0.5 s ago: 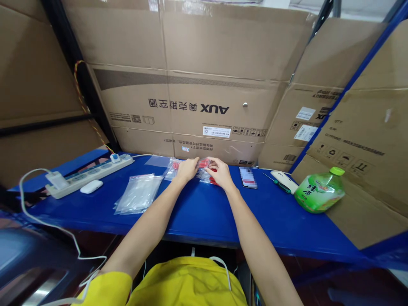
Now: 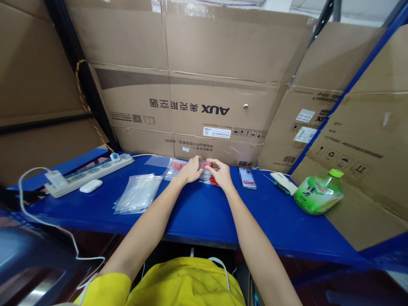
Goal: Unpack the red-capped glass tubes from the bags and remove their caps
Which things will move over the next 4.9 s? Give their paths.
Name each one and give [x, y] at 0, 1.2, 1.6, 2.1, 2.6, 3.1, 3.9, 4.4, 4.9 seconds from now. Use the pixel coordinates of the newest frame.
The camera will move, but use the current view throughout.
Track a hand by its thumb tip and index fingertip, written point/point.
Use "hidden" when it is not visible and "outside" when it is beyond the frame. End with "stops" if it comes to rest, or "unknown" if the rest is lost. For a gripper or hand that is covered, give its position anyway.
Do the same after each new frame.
left hand: [202, 169]/[202, 161] [205, 158]/[207, 159] [207, 161]/[208, 164] stops

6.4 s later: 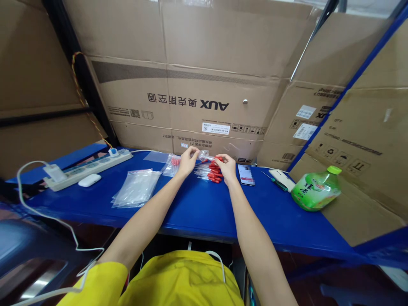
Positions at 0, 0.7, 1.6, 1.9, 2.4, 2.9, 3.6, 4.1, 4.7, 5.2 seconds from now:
clear zip bag: [203, 156] [197, 151] [199, 163] [200, 167] [202, 167] [205, 169] [195, 165] [195, 165] [197, 173] [198, 173]
left hand: [199, 151]/[199, 153] [193, 147]/[193, 149] [194, 150]/[194, 155] [195, 149]/[196, 156] [206, 155]/[207, 157] [208, 158]/[207, 164] [199, 148]/[199, 152] [197, 148]/[197, 152] [207, 157]/[206, 160] [208, 157]/[206, 160]
right hand: [215, 159]/[216, 157] [213, 166]/[211, 165] [215, 157]/[212, 152] [207, 160]/[207, 165] [214, 156]/[211, 159] [216, 154]/[214, 156] [205, 160]/[206, 165] [207, 160]/[212, 161] [206, 160]/[207, 162] [206, 159]/[207, 162]

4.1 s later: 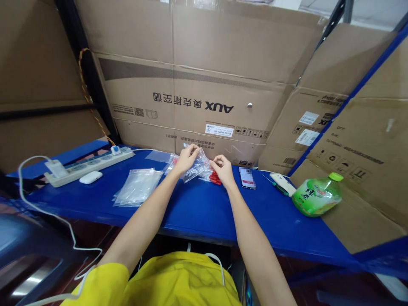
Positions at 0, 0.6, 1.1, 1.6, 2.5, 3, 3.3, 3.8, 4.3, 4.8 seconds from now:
clear zip bag: [198, 166] [200, 174] [200, 174] [200, 173] [199, 169] [199, 172] [199, 171] [200, 167] [201, 165] [201, 169]
left hand: [200, 149]/[200, 153] [210, 158]/[208, 162] [210, 159]/[209, 162] [210, 159]/[208, 162] [208, 155]/[207, 159] [210, 158]/[209, 161] [210, 159]/[209, 161] [208, 155]/[206, 159] [203, 149]/[202, 154] [206, 150]/[203, 156]

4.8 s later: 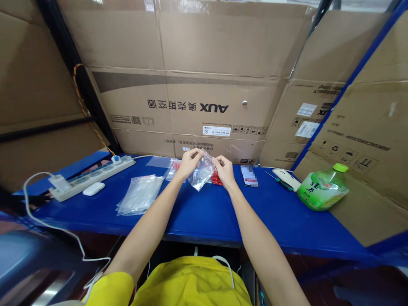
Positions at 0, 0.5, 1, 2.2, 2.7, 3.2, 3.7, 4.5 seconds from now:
clear zip bag: [201, 171] [165, 177] [146, 192] [141, 194] stops
clear zip bag: [173, 169] [173, 169] [173, 169] [186, 171] [188, 172] [198, 175] stops
red-capped glass tubes: [175, 167] [175, 167] [175, 167] [190, 168] [190, 167] [202, 171] [203, 170] [202, 173]
left hand: [204, 152]/[203, 158] [162, 157]/[162, 161] [138, 176]/[130, 171] [187, 163]/[187, 161] [187, 161]/[188, 161] [204, 162]/[206, 162] [204, 163]/[208, 162] [206, 167]/[204, 160]
right hand: [213, 158]/[214, 165] [206, 163]/[204, 162] [204, 165]/[203, 159] [205, 165]/[204, 160] [206, 164]/[205, 160] [207, 162]/[205, 164] [208, 161]/[208, 166] [208, 167]/[209, 170]

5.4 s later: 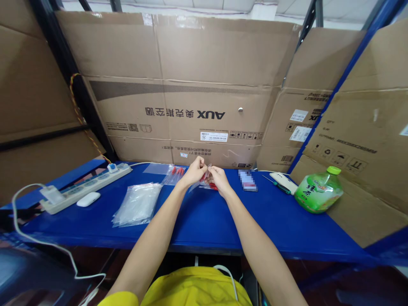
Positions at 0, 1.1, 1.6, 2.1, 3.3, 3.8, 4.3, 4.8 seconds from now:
clear zip bag: [200, 178] [202, 170] [204, 173] [203, 172] [204, 173] [203, 172] [202, 170] [185, 160]
red-capped glass tubes: [204, 176] [204, 167] [206, 172] [205, 171] [207, 172] [208, 172] [209, 171] [212, 170]
left hand: [207, 169]/[204, 164] [201, 157]/[197, 157] [208, 185]/[209, 165] [206, 174]/[207, 173] [206, 178]/[206, 172] [205, 176]/[202, 170] [201, 175]/[201, 168] [190, 165]/[184, 161]
right hand: [207, 166]/[209, 173] [209, 172]/[210, 172] [213, 171]/[205, 165] [210, 169]/[206, 168] [203, 176]/[204, 171] [206, 175]/[206, 170] [210, 175]/[209, 170] [217, 173]/[215, 168]

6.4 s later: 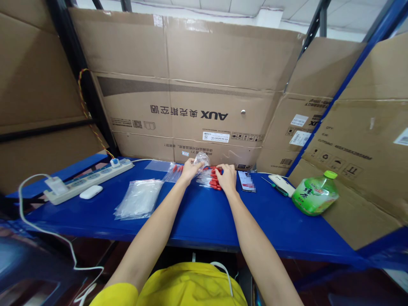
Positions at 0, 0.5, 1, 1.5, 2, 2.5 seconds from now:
clear zip bag: [201, 161] [204, 164] [207, 165] [209, 168] [203, 172] [202, 176]
left hand: [205, 162]/[198, 162] [210, 163]/[203, 164] [212, 166]/[206, 164] [206, 161]/[204, 164] [205, 160]/[203, 162] [211, 165]/[210, 167]
right hand: [217, 169]/[216, 170] [217, 165]/[215, 164] [222, 164]/[222, 162] [227, 164]/[227, 161] [220, 166]/[219, 161] [212, 166]/[211, 168]

